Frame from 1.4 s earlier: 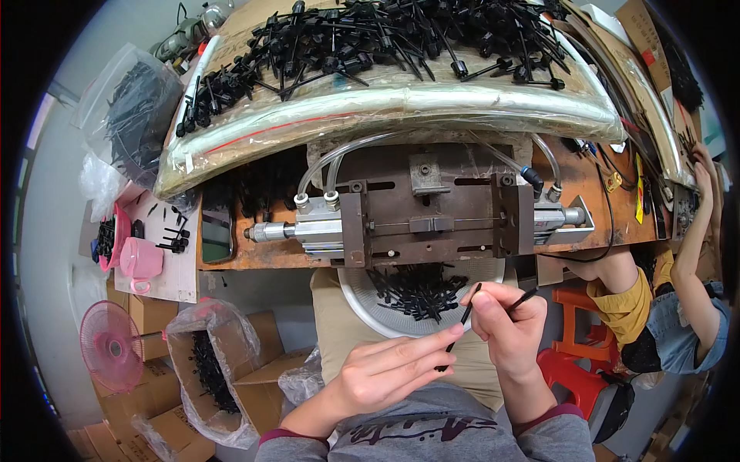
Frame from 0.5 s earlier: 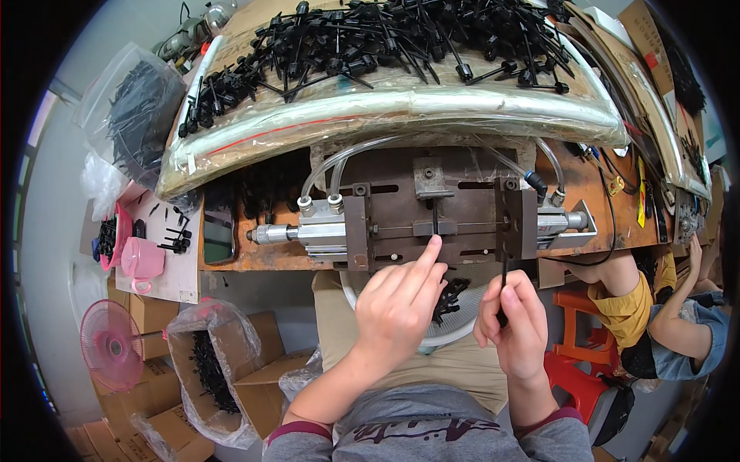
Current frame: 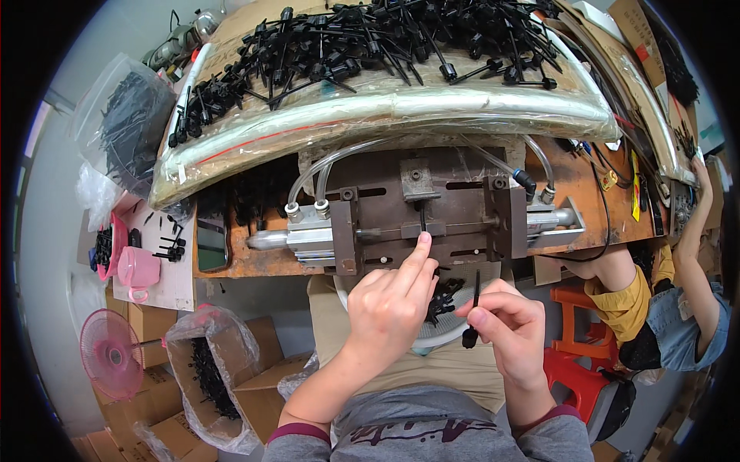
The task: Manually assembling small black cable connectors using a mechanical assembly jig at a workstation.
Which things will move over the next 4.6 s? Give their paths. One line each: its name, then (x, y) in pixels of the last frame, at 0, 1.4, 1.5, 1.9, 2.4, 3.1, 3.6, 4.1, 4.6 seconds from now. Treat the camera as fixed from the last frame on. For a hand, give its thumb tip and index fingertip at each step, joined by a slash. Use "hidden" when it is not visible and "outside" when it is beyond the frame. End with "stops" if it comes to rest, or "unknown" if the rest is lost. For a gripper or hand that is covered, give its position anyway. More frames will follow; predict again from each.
black plastic connector pin: (423, 219) (427, 214) (427, 213) (427, 212) (430, 235) hidden hidden hidden hidden
black plastic connector pin: hidden hidden hidden hidden hidden (487, 84) (399, 273) (415, 280) (425, 227)
small bunch of black connector pins: hidden hidden hidden hidden hidden hidden (453, 289) (477, 293) (501, 287)
left hand: (429, 282)/(428, 266) (427, 279)/(430, 267) (426, 279)/(430, 266) (426, 280)/(429, 266) (439, 301)/(438, 283) (421, 292)/(418, 248) (364, 306)/(383, 232) (411, 335)/(413, 296) (426, 291)/(427, 273)
right hand: (469, 318)/(464, 306) (376, 49)/(384, 35) (377, 51)/(385, 38) (411, 71)/(423, 61) (467, 63)/(476, 53) (535, 79)/(529, 60) (492, 252)/(475, 226) (505, 251)/(496, 241) (513, 245)/(522, 233)

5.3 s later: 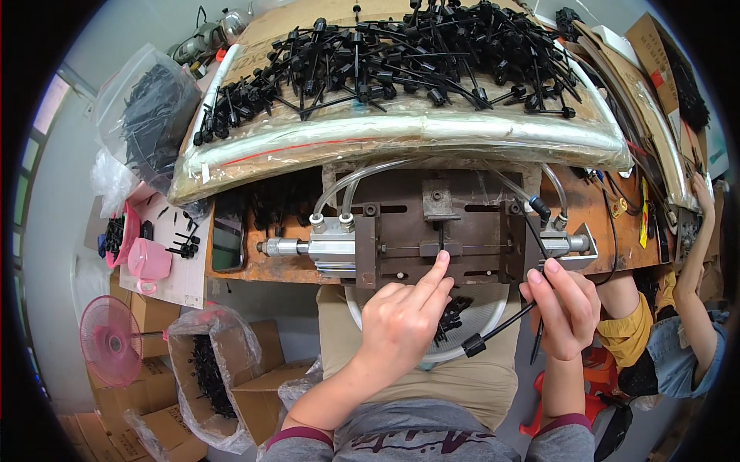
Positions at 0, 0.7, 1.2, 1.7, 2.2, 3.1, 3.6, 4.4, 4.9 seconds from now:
small bunch of black connector pins: (509, 321) (483, 362) (518, 321) (498, 333) (535, 304) (517, 313) (478, 317) (442, 237) (442, 233)
black plastic connector pin: hidden (463, 279) (465, 273) (463, 330) (434, 259) (442, 236) hidden hidden hidden
left hand: (441, 302)/(444, 285) (468, 328)/(482, 300) (470, 353)/(476, 300) (450, 369)/(455, 318) (442, 324)/(438, 301) (441, 301)/(441, 283) (442, 363)/(456, 343) (439, 302)/(442, 285) (437, 301)/(440, 284)
right hand: (521, 280)/(532, 272) (465, 344)/(472, 328) (481, 333)/(468, 327) (475, 306)/(473, 287) (508, 303)/(518, 270) (506, 313)/(495, 313) (477, 311)/(472, 310) (449, 308)/(456, 303) (453, 325)/(462, 331)

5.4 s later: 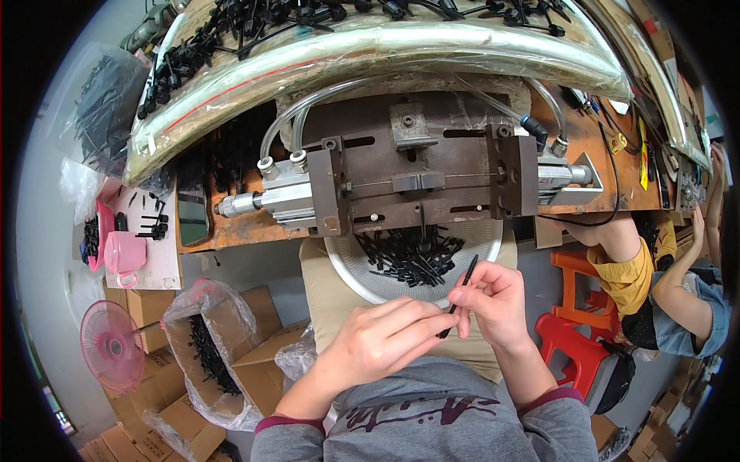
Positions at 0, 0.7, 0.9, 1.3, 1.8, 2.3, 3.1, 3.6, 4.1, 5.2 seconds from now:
black plastic connector pin: (459, 296) (466, 305) (466, 308) (465, 306) (461, 311) (460, 313) (422, 169) (422, 169) (445, 248) (443, 320)
left hand: (441, 342)/(447, 319) (433, 363)/(441, 345) (435, 360)/(441, 341) (433, 359)/(441, 341) (431, 361)/(437, 342) (433, 363)/(440, 342) (425, 242)/(426, 224) (422, 240)/(423, 224) (446, 307)/(444, 289) (447, 338)/(446, 308)
right hand: (454, 290)/(459, 292) (495, 253)/(471, 269) (490, 261)/(464, 276) (485, 268)/(463, 277) (475, 282)/(456, 288) (473, 286)/(455, 292) (478, 282)/(469, 274) (408, 26)/(409, 2) (358, 4)/outside outside

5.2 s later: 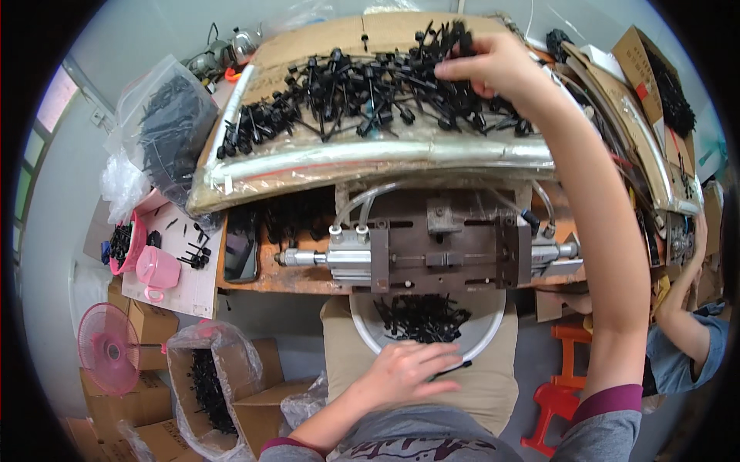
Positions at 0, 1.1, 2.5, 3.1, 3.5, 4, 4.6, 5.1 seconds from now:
bunch of black connector pins: (460, 49) (557, 200) (549, 303) (529, 330) (499, 333) (487, 331) (508, 331) (526, 333)
black plastic connector pin: hidden hidden hidden hidden hidden (476, 323) (446, 251) hidden
left hand: (456, 384)/(456, 358) (460, 367)/(474, 357) (442, 318)/(445, 300) (441, 305)/(444, 290) (481, 370)/(483, 326) (470, 368)/(472, 336) (442, 308)/(445, 293) (450, 299)/(448, 287)
right hand: (443, 72)/(455, 67) (583, 190)/(558, 174) (545, 300)/(535, 290) (514, 326)/(515, 309) (488, 322)/(490, 307) (471, 323)/(471, 303) (483, 314)/(503, 310) (519, 307)/(525, 299)

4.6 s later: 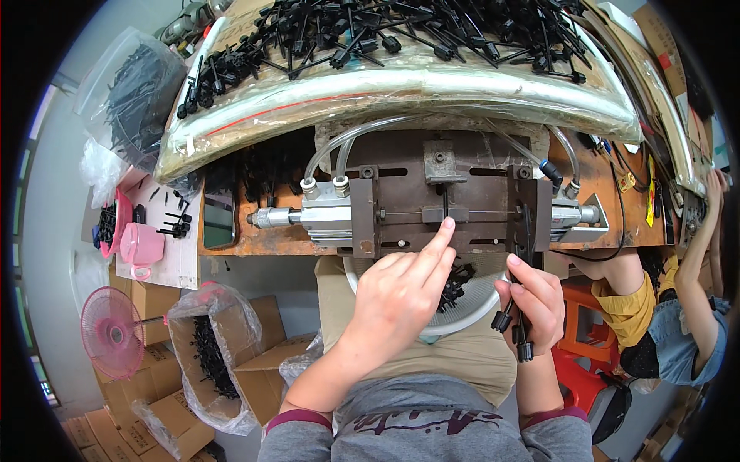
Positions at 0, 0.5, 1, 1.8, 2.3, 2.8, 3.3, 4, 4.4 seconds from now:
bunch of black connector pins: (518, 310) (538, 310) (502, 335) (515, 314) (523, 308) (499, 301) (515, 297) (507, 300) (506, 291)
left hand: (441, 273)/(445, 257) (451, 263)/(449, 249) (468, 343)/(468, 310) (438, 276)/(444, 257) (444, 270)/(447, 253) (460, 316)/(466, 269) (448, 289)/(453, 265) (448, 269)/(446, 252) (450, 274)/(448, 258)
right hand: (489, 285)/(514, 285) (531, 278)/(539, 271) (505, 310)/(494, 286) (489, 295)/(504, 299) (495, 291)/(507, 289) (496, 288)/(495, 266) (503, 282)/(508, 259) (494, 285)/(511, 287) (492, 286)/(503, 287)

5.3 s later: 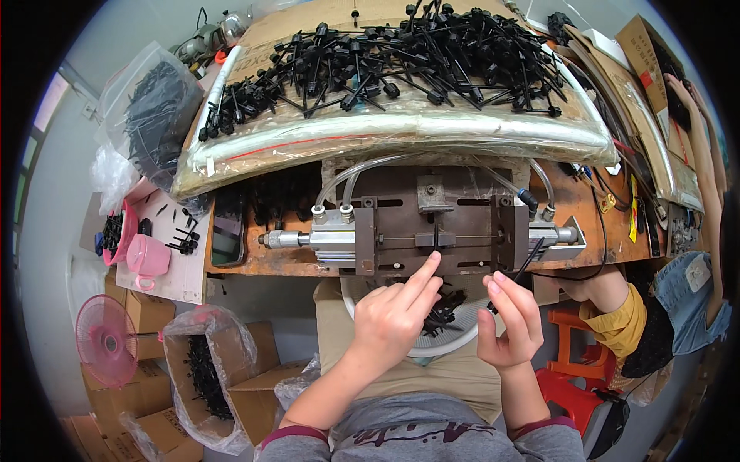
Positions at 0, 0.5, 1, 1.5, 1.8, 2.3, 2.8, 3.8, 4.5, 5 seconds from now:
bunch of black connector pins: (517, 275) (492, 295) hidden hidden hidden hidden hidden hidden hidden hidden
black plastic connector pin: hidden hidden (468, 257) (436, 232) (437, 231) hidden hidden hidden hidden hidden
black plastic connector pin: hidden (461, 309) (432, 332) (397, 299) (397, 300) (414, 341) (449, 322) hidden hidden hidden
left hand: (435, 300)/(434, 284) (437, 288)/(435, 275) (442, 324)/(436, 299) (393, 308)/(420, 309) (395, 310)/(425, 314) (416, 336)/(440, 327) (451, 331)/(440, 336) unknown
right hand: (479, 300)/(490, 287) (479, 308)/(489, 296) (463, 306)/(469, 289) (448, 294)/(445, 275) (448, 292)/(445, 276) (437, 311)/(432, 295) (487, 250)/(472, 274) (480, 329)/(471, 327) (459, 314)/(462, 302) (463, 324)/(467, 314)

